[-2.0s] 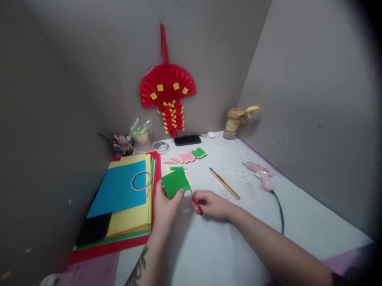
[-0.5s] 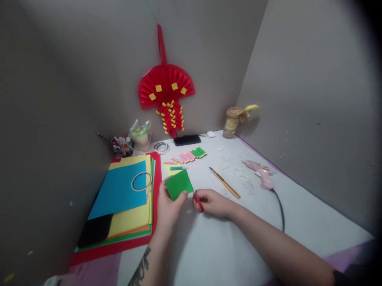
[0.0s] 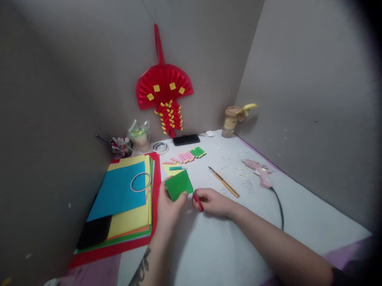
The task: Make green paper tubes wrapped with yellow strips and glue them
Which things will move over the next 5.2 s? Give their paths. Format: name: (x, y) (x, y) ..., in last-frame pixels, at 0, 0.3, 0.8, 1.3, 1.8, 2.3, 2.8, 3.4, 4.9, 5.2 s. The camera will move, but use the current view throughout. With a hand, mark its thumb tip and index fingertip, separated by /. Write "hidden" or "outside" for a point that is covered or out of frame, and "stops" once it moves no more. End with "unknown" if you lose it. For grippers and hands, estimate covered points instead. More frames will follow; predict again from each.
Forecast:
green paper square: (178, 184) (180, 185) (181, 185) (182, 186) (183, 186) (184, 184) (185, 190) (178, 183) (148, 178) (148, 178)
red-handled scissors: (196, 197) (197, 197) (197, 197) (198, 196) (199, 195) (205, 180) (202, 187) (206, 184) (159, 190) (156, 190)
yellow utility knife: (224, 182) (224, 182) (224, 182) (224, 182) (224, 182) (224, 182) (224, 182) (224, 182) (219, 176) (216, 192)
left hand: (185, 190)/(173, 178) (186, 191)/(175, 180) (187, 192)/(176, 179) (188, 192)/(177, 180) (189, 193)/(179, 181) (183, 190)/(172, 179) (180, 190)/(171, 176) (184, 189)/(174, 180) (156, 183)/(152, 184) (155, 183)/(153, 186)
right hand: (196, 208)/(197, 209) (196, 207)/(198, 209) (197, 206)/(198, 207) (196, 205)/(198, 205) (195, 203)/(199, 203) (201, 186)/(199, 188) (200, 197)/(191, 187) (202, 194)/(193, 185) (224, 180)/(222, 176) (209, 188)/(212, 190)

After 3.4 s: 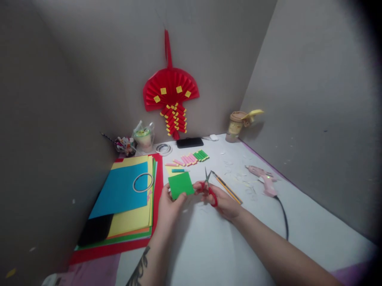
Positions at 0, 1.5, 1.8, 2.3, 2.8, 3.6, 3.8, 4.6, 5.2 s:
green paper square: (181, 185) (152, 178) (151, 179) (139, 179) (158, 179) (163, 178) (162, 180) (162, 179) (187, 189)
red-handled scissors: (209, 188) (156, 194) (152, 195) (150, 191) (163, 197) (168, 196) (167, 198) (167, 196) (175, 204)
yellow utility knife: (227, 188) (222, 181) (218, 197) (200, 198) (223, 175) (223, 193) (223, 193) (223, 193) (218, 190)
left hand: (186, 192)/(177, 182) (159, 184)/(155, 185) (159, 184)/(156, 187) (147, 184)/(146, 185) (164, 187)/(162, 185) (167, 186)/(165, 184) (167, 187)/(164, 184) (167, 185)/(165, 182) (188, 196)/(186, 191)
right hand: (205, 198)/(196, 188) (227, 185)/(226, 181) (212, 192)/(215, 195) (195, 189)/(197, 189) (216, 169)/(214, 172) (262, 187)/(273, 185) (265, 184)/(274, 183) (279, 180)/(282, 179) (224, 199)/(222, 193)

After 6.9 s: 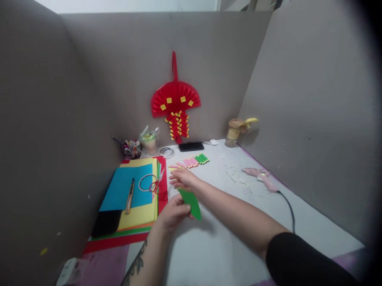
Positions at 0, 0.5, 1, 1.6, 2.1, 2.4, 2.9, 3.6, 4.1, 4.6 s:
green paper square: (191, 203) (195, 194) (195, 193) (196, 197) (205, 196) (210, 183) (213, 181) stops
small teal glue tube: (182, 172) (182, 172) (182, 172) (182, 172) (182, 172) (182, 172) (182, 172) (172, 173) (184, 166) (185, 165)
left hand: (192, 207)/(192, 204) (193, 197)/(192, 198) (191, 195)/(189, 198) (191, 194)/(189, 193) (185, 195)/(188, 190) (184, 197)/(189, 193) (181, 195)/(184, 197) (181, 197)/(183, 200) (178, 198)/(181, 200) (184, 199)/(186, 202)
right hand: (171, 173)/(173, 175) (202, 191)/(204, 185) (208, 193)/(202, 190) (204, 198)/(202, 198) (210, 189)/(208, 190) (215, 186)/(209, 184) (198, 196)/(188, 194) (174, 173)/(171, 173) (186, 175)/(184, 176) (195, 195)/(193, 198)

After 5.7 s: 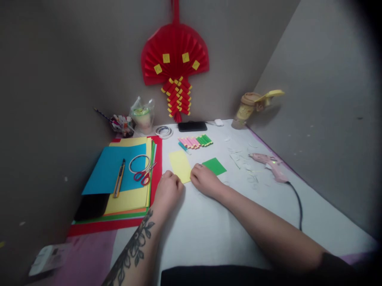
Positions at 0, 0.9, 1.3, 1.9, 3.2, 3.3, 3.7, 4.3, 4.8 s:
left hand: (178, 181)/(179, 186) (176, 182)/(178, 185) (180, 186)/(185, 186) (173, 192)/(177, 191) (177, 191)/(184, 183) (175, 192)/(182, 184) (172, 191)/(178, 189) (176, 184)/(178, 186) (180, 187)/(182, 190)
right hand: (192, 175)/(192, 179) (192, 175)/(192, 177) (195, 175)/(192, 176) (194, 181)/(194, 184) (196, 188)/(185, 182) (198, 188)/(188, 182) (205, 185)/(199, 184) (195, 177)/(193, 180) (194, 181)/(193, 185)

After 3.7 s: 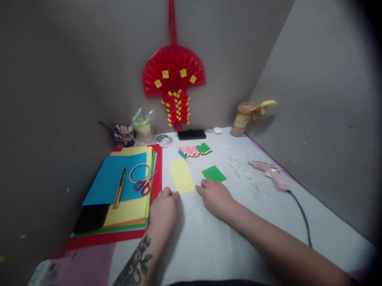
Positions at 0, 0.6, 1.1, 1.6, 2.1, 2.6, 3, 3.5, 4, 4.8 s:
yellow utility knife: (120, 188) (120, 188) (120, 188) (120, 188) (120, 188) (120, 188) (120, 188) (120, 188) (120, 186) (214, 177)
left hand: (172, 201)/(178, 198) (176, 193)/(178, 196) (180, 196)/(182, 199) (180, 194)/(182, 200) (178, 193)/(180, 197) (177, 196)/(179, 196) (180, 198)/(185, 198) (154, 194)/(159, 191) (119, 191)/(115, 197) (182, 193)/(185, 194)
right hand: (205, 194)/(199, 193) (195, 186)/(193, 189) (194, 190)/(193, 194) (195, 188)/(193, 193) (194, 187)/(193, 191) (193, 190)/(188, 192) (198, 192)/(197, 196) (202, 191)/(197, 197) (201, 187)/(196, 190) (212, 183)/(209, 175)

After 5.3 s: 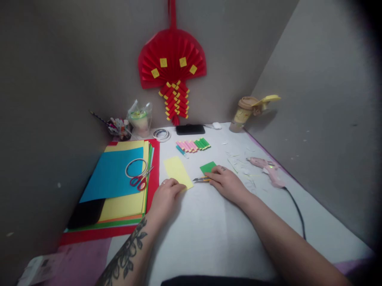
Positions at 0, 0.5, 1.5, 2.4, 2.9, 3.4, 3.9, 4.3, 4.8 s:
yellow utility knife: (207, 180) (206, 184) (205, 187) (202, 186) (199, 188) (198, 190) (193, 195) (188, 217) (193, 221)
right hand: (211, 179)/(204, 176) (208, 182)/(199, 179) (207, 186)/(198, 185) (207, 185)/(196, 183) (204, 188)/(194, 186) (204, 190)/(193, 188) (198, 194)/(187, 193) (193, 213)/(182, 208) (200, 192)/(194, 199)

